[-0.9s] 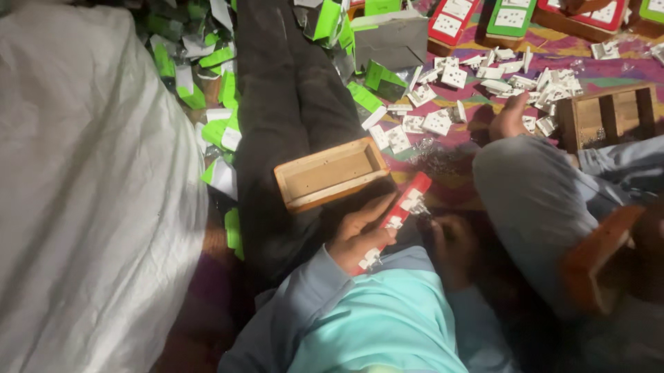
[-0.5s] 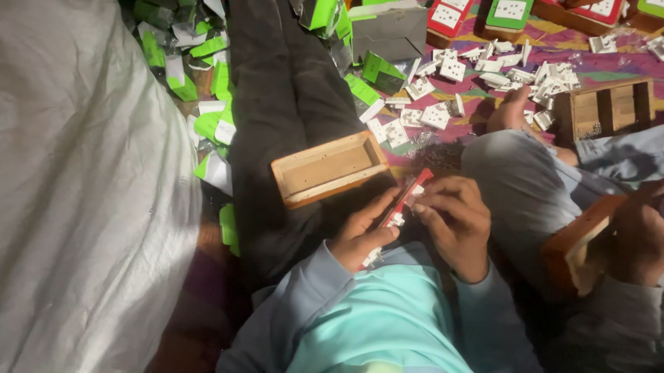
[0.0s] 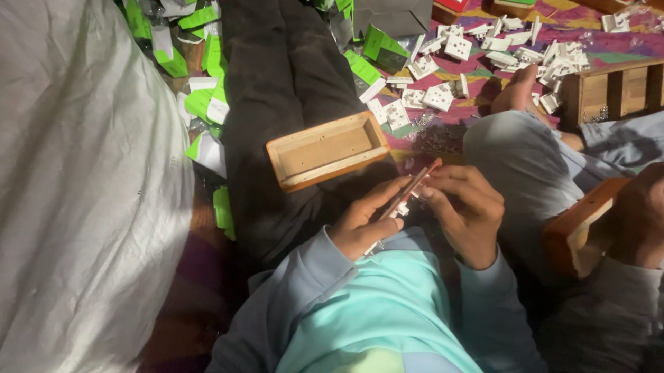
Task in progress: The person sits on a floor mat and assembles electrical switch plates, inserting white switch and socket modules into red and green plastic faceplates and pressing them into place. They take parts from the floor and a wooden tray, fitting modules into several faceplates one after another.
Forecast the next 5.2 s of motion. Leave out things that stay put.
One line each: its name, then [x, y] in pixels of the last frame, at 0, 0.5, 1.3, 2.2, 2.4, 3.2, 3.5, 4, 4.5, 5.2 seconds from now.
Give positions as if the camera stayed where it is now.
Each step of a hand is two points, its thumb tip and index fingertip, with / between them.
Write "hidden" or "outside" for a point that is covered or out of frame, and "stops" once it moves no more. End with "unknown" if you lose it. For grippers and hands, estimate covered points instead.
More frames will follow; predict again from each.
red faceplate with white modules: [403, 202] [402, 203] [405, 206] [408, 204] [406, 201] [405, 197] [409, 197] [404, 195] [404, 196] [355, 152]
left hand: [398, 226]/[412, 179] [399, 226]/[413, 179] [400, 230]/[415, 184] [402, 232]/[416, 185] [400, 230]/[413, 182] [393, 230]/[411, 177] [399, 231]/[412, 181] [397, 228]/[408, 180] [397, 231]/[413, 183] [352, 194]/[363, 146]
right hand: [427, 188]/[428, 180] [426, 182]/[433, 178] [435, 187]/[445, 175] [432, 187]/[442, 176] [423, 189]/[439, 179] [424, 186]/[434, 177] [436, 177]/[443, 170] [420, 188]/[433, 172] [425, 188]/[434, 175] [414, 201]/[425, 187]

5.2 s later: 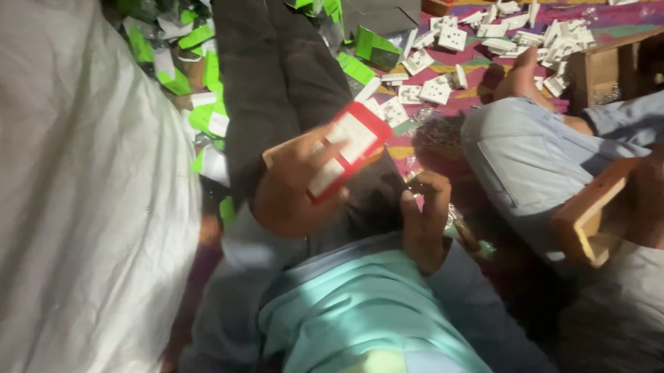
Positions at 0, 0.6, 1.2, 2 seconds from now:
red faceplate with white modules: [339, 153] [330, 149] [324, 149] [322, 154]
shallow wooden switch box: [311, 152] [311, 152] [327, 166] [322, 172]
left hand: [341, 194]/[345, 147] [350, 186]/[344, 109] [300, 199]/[260, 148] [296, 199]/[271, 161]
right hand: [408, 196]/[418, 181] [393, 193]/[395, 180] [382, 129]/[378, 107] [361, 119]/[350, 116]

